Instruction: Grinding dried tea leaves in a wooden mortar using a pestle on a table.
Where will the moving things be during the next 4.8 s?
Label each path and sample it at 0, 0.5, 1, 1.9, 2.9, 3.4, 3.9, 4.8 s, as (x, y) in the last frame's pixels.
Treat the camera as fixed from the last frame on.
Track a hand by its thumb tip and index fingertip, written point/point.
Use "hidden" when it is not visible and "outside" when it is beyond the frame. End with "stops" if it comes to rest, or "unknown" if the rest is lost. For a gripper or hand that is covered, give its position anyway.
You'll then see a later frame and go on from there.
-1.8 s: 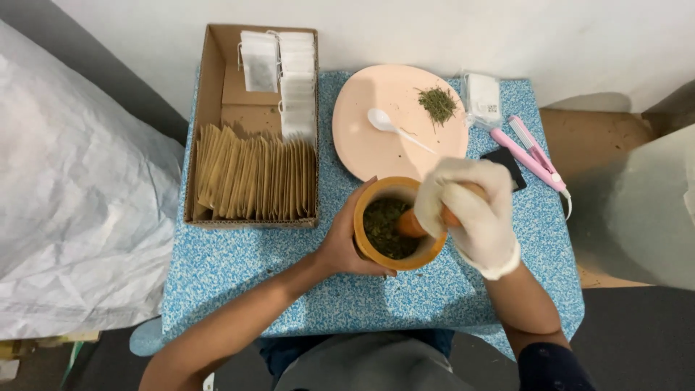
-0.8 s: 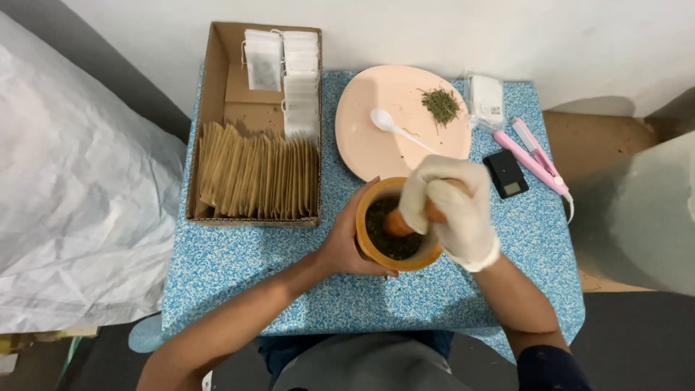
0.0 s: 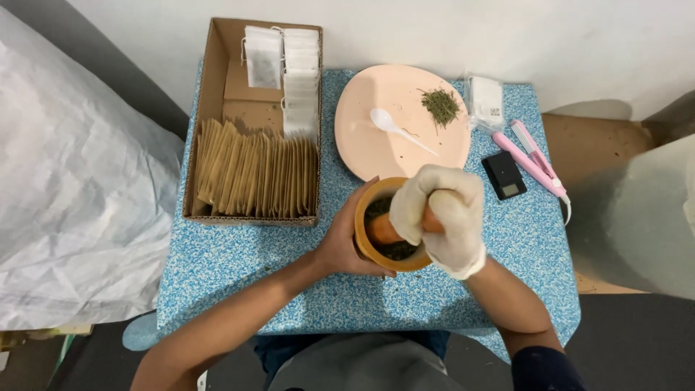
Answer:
wooden pestle: (410, 224) (428, 209) (428, 228) (429, 223) (430, 212) (411, 202) (431, 193) (429, 187)
left hand: (394, 276)/(373, 175) (392, 275)/(372, 176) (394, 273)/(372, 176) (395, 275)/(375, 178) (398, 277)/(378, 177) (394, 276)/(375, 173) (389, 267)/(381, 172) (390, 249)/(362, 158)
right hand: (425, 195)/(410, 232) (436, 182)/(426, 206) (475, 182)/(444, 202) (468, 179)/(441, 200) (471, 162)/(438, 186) (415, 197)/(417, 216) (431, 201)/(443, 224) (431, 191)/(433, 203)

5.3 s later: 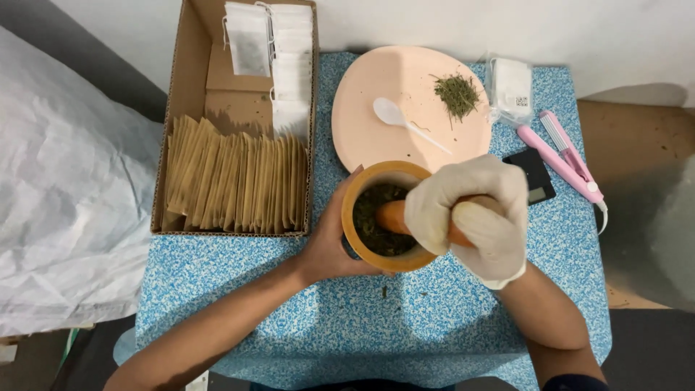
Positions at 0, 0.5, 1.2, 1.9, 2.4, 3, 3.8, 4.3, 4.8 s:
wooden pestle: (432, 218) (419, 221) (417, 226) (417, 226) (421, 222) (417, 225) (413, 209) (415, 211) (395, 202)
right hand: (442, 228)/(444, 244) (436, 220)/(431, 234) (420, 219)/(428, 243) (426, 235)/(421, 257) (434, 241)/(428, 262) (438, 230)/(444, 253) (441, 216)/(452, 237) (443, 216)/(446, 234) (388, 199)/(394, 228)

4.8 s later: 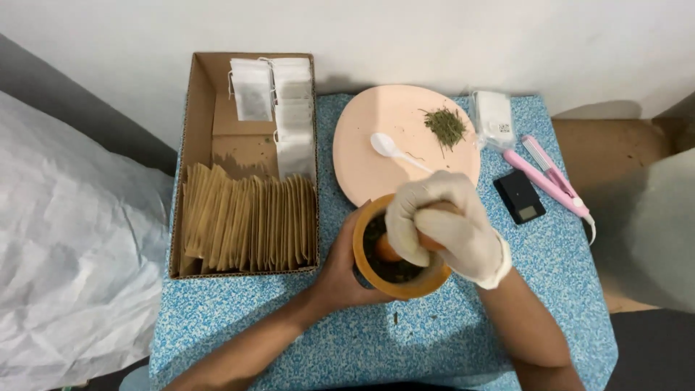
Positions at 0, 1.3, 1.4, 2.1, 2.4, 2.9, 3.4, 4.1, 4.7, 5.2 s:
wooden pestle: (415, 238) (426, 243) (428, 243) (435, 242) (426, 235) (417, 253) (426, 235) (448, 246) (438, 243) (420, 249)
right hand: (408, 236)/(416, 263) (440, 235)/(441, 265) (440, 233)/(440, 263) (456, 220)/(459, 258) (452, 217)/(456, 256) (437, 256)/(439, 271) (442, 235)/(437, 255) (450, 247)/(443, 271) (450, 236)/(440, 262) (441, 227)/(442, 259)

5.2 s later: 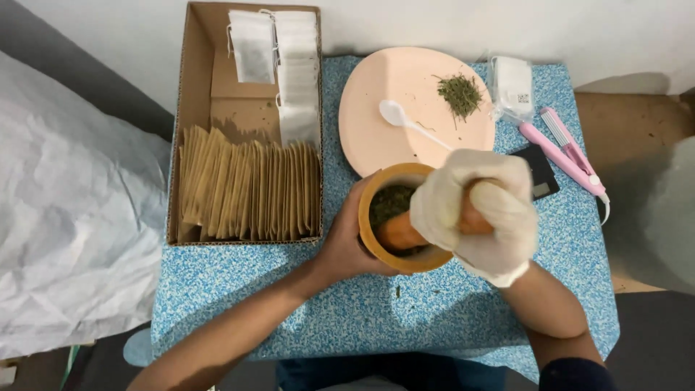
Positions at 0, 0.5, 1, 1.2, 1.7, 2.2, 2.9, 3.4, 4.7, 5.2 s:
wooden pestle: (434, 223) (437, 218) (453, 212) (449, 213) (444, 221) (428, 223) (438, 210) (452, 213) (438, 235) (458, 215)
left hand: (412, 266)/(386, 173) (412, 267)/(387, 173) (409, 268)/(385, 175) (409, 268)/(380, 175) (408, 269)/(381, 175) (413, 278)/(382, 171) (412, 275)/(384, 175) (408, 271)/(383, 176) (419, 267)/(403, 177) (409, 268)/(385, 176)
right hand: (460, 200)/(458, 234) (451, 222)/(446, 243) (462, 220)/(451, 239) (458, 212)/(440, 231) (452, 199)/(449, 238) (450, 210)/(433, 252) (453, 209)/(445, 240) (464, 221)/(457, 242) (447, 229)/(443, 251) (468, 191)/(456, 223)

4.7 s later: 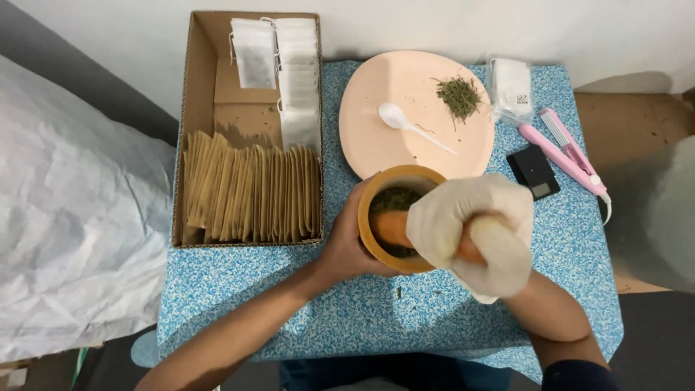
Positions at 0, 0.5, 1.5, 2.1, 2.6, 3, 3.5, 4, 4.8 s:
wooden pestle: (433, 232) (453, 213) (436, 215) (434, 216) (435, 193) (444, 184) (437, 192) (431, 211) (438, 216)
left hand: (418, 265)/(401, 176) (408, 266)/(384, 176) (415, 264)/(395, 176) (413, 266)/(385, 176) (413, 270)/(387, 175) (412, 266)/(384, 177) (419, 272)/(379, 170) (410, 268)/(376, 173) (404, 275)/(360, 173)
right hand: (442, 227)/(439, 248) (462, 189)/(451, 221) (463, 209)/(453, 225) (461, 204)/(452, 217) (458, 145)/(452, 176) (494, 128)/(477, 161) (506, 146)/(465, 177) (487, 183)/(462, 208) (470, 213)/(464, 234)

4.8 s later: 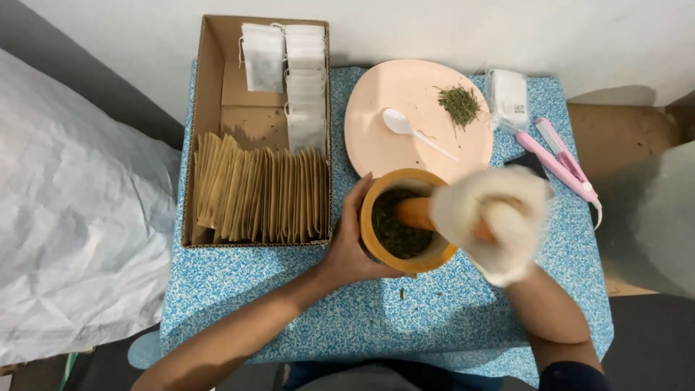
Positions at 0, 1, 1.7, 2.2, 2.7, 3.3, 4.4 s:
wooden pestle: (452, 217) (442, 219) (454, 213) (443, 226) (432, 232) (452, 216) (439, 217)
left hand: (410, 276)/(368, 177) (413, 270)/(386, 179) (413, 271)/(384, 180) (414, 268)/(385, 179) (415, 267)/(384, 180) (414, 267)/(383, 181) (410, 276)/(379, 181)
right hand: (481, 215)/(477, 234) (487, 231)/(505, 240) (521, 224)/(482, 234) (530, 231)/(473, 240) (535, 227)/(530, 245) (473, 218)/(461, 230) (467, 236)/(456, 238)

